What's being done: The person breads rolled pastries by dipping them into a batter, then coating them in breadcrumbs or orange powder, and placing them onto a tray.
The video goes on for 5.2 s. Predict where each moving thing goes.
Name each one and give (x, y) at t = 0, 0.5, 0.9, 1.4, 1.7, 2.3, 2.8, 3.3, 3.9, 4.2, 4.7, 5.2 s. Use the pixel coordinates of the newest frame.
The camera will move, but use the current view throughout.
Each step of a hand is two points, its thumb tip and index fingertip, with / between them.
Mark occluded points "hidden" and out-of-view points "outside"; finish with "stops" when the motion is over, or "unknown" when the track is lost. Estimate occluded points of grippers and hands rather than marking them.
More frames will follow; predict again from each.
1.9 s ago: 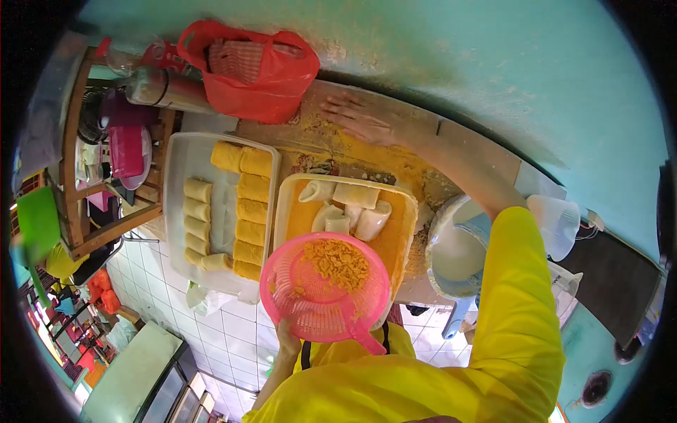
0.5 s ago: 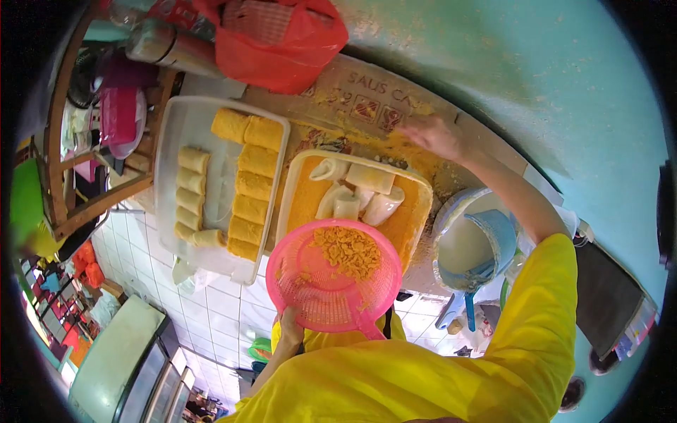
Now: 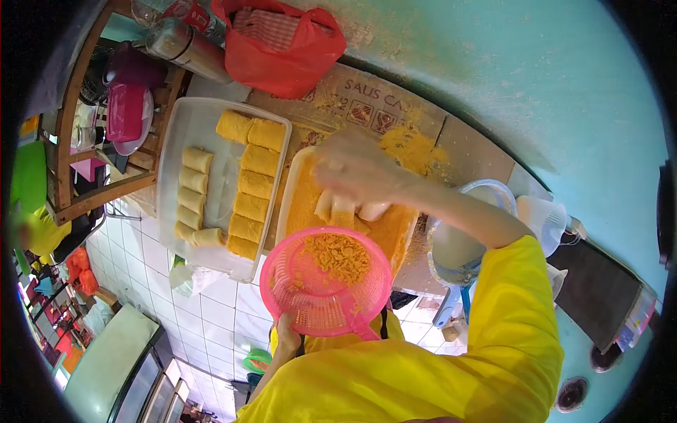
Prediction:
pink plastic colander: (326, 281) (325, 278) (327, 276) (307, 266) (317, 258) (272, 275) (141, 319) (148, 313) (238, 249) hidden hidden hidden
left hand: (289, 313)/(300, 310) (287, 311)/(295, 303) (290, 308)/(297, 300) (276, 308)/(287, 307) (279, 297)/(277, 279) (256, 311)/(261, 295) (154, 321)/(133, 325) (162, 321)/(140, 318) (223, 254)/(214, 248) (231, 219)/(226, 212) (217, 278)/(224, 277) (325, 251)/(295, 244)
right hand: (332, 177)/(320, 167) (432, 160)/(409, 137) (421, 158)/(404, 143) (397, 174)/(395, 168) (367, 210)/(369, 208) (391, 245)/(398, 244) (373, 250)/(368, 248) (343, 268)/(341, 263) (363, 293)/(359, 287) (376, 301)/(373, 294) (360, 297)/(356, 292) (426, 324)/(427, 320)

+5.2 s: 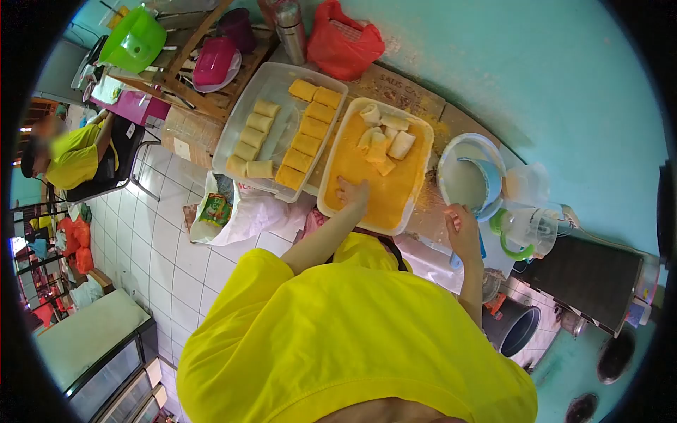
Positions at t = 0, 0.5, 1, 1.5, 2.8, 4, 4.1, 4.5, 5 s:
green plastic dipper: (134, 41) (134, 41) (134, 41) (134, 41) (134, 41) (134, 41) (133, 39) (129, 46) (247, 65)
rolled pastry: (383, 166) (373, 163) (359, 196) (355, 193) (352, 195) (301, 102) (297, 100) (279, 102) hidden
left hand: (359, 186)/(335, 180) (391, 158)/(352, 169) (358, 192)/(343, 180) (374, 198)/(354, 177) (367, 211)/(357, 186) (305, 97)/(292, 95) (304, 100)/(288, 91) (294, 102)/(288, 89) (376, 154)/(375, 147)
right hand: (448, 217)/(448, 212) (466, 228)/(466, 222) (468, 229)/(469, 224) (468, 228)/(468, 223) (459, 231)/(458, 226) (137, 36)/(152, 39) (119, 52)/(132, 60) (129, 67)/(139, 70) (395, 205)/(377, 161)

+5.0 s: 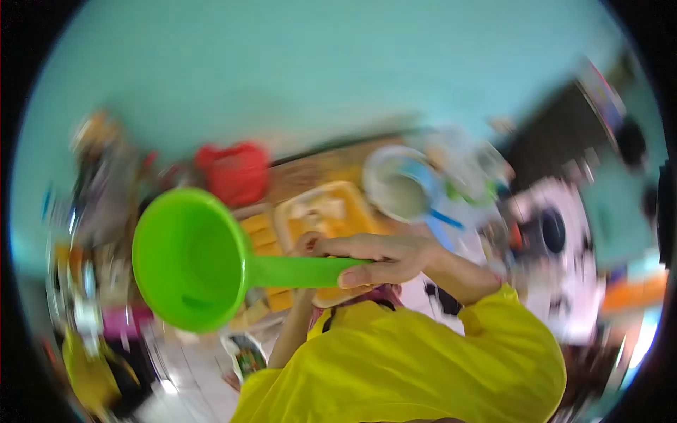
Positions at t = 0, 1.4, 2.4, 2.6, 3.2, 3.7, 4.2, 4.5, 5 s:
green plastic dipper: (194, 260) (554, 260) hidden hidden hidden hidden hidden hidden hidden
blue plastic strainer: (416, 190) (416, 190) (416, 190) (416, 190) (416, 190) (416, 190) (413, 184) (410, 176) (399, 182)
rolled pastry: (323, 232) (323, 232) (323, 232) (323, 232) (323, 232) (321, 228) (333, 252) (331, 250) (338, 252)
left hand: (322, 239)/(318, 234) (501, 235)/(501, 235) (495, 236)/(494, 242) (427, 229)/(429, 232) (323, 253)/(314, 262) (331, 227)/(317, 240) (347, 258)/(323, 247) (347, 258)/(323, 245) (352, 256)/(336, 250)
right hand: (342, 285)/(315, 265) (563, 269)/(558, 269) (510, 281)/(508, 284) (473, 298)/(472, 301) (463, 275)/(462, 278) (474, 261)/(473, 264) (426, 211)/(430, 208) (412, 203)/(415, 203) (419, 199)/(428, 199)

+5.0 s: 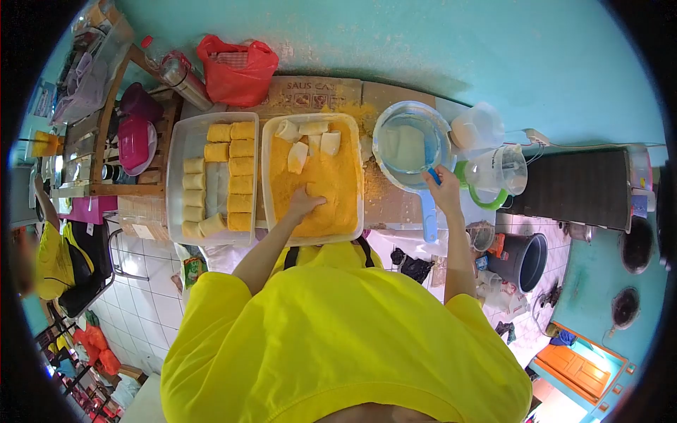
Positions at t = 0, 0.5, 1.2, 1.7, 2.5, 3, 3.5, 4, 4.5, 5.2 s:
blue plastic strainer: (410, 145) (421, 143) (410, 147) (407, 148) (409, 148) (418, 151) (415, 156) stops
rolled pastry: (314, 192) (325, 199) (313, 197) (310, 201) (244, 185) (219, 165) (216, 170) stops
rolled pastry: (297, 158) (297, 158) (297, 158) (297, 158) (297, 158) (297, 158) (297, 158) (296, 155) (308, 191) (293, 179)
left hand: (327, 202)/(314, 188) (329, 210)/(314, 189) (317, 201)/(301, 183) (308, 198)/(293, 185) (245, 184)/(236, 179) (220, 160)/(208, 171) (304, 197)/(293, 185) (306, 170)/(283, 154) (310, 186)/(293, 175) (298, 173)/(296, 163)
right hand: (424, 174)/(434, 178) (426, 178)/(432, 171) (412, 183)/(418, 180) (411, 186)/(418, 181) (420, 184)/(425, 197) (425, 197)/(431, 206) (424, 207)/(430, 205) (426, 205)/(433, 205) stops

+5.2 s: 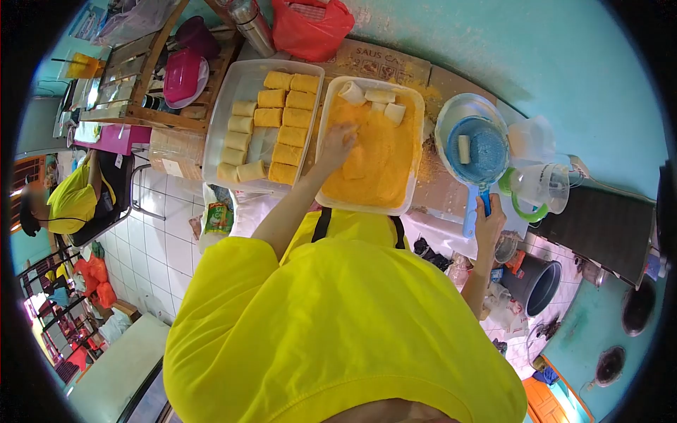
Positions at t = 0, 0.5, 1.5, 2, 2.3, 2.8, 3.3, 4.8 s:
blue plastic strainer: (477, 150) (478, 151) (482, 143) (481, 143) (468, 132) (385, 165) (409, 141) (472, 143)
rolled pastry: (348, 142) (351, 167) (290, 128) (263, 136) stops
rolled pastry: (464, 149) (464, 150) (467, 140) (468, 138) (458, 125) (410, 146) (370, 166) (364, 173)
left hand: (355, 137)/(355, 127) (357, 160)/(342, 142) (281, 128)/(277, 120) (261, 138)/(242, 130) (367, 167)/(374, 147) (359, 147)/(362, 133) (356, 142)/(357, 125) (373, 194)/(378, 167)
right hand: (480, 198)/(486, 201) (481, 198)/(487, 202) (483, 189)/(488, 195) (481, 192)/(486, 194) (466, 196)/(471, 192) (416, 219)/(414, 217) (423, 204)/(423, 199) (470, 183)/(477, 180)

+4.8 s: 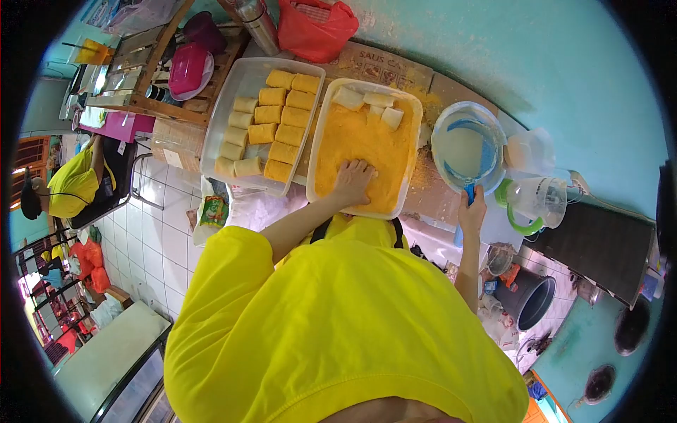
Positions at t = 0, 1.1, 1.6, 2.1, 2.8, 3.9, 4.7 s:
rolled pastry: (358, 176) (352, 164) (362, 177) (254, 90) (257, 76) stops
rolled pastry: (244, 105) (244, 105) (244, 105) (244, 105) (244, 105) (248, 107) (194, 132)
left hand: (365, 197)/(372, 171) (360, 160)/(352, 145) (358, 189)/(365, 171) (253, 89)/(254, 88) (248, 65)/(251, 67) (242, 114)/(248, 99) (200, 133)/(191, 130)
right hand: (464, 192)/(471, 189) (465, 197)/(471, 195) (476, 198)/(495, 193) (432, 151)/(452, 131) (261, 101)/(254, 93) (264, 134)/(252, 126) (234, 123)/(235, 114)

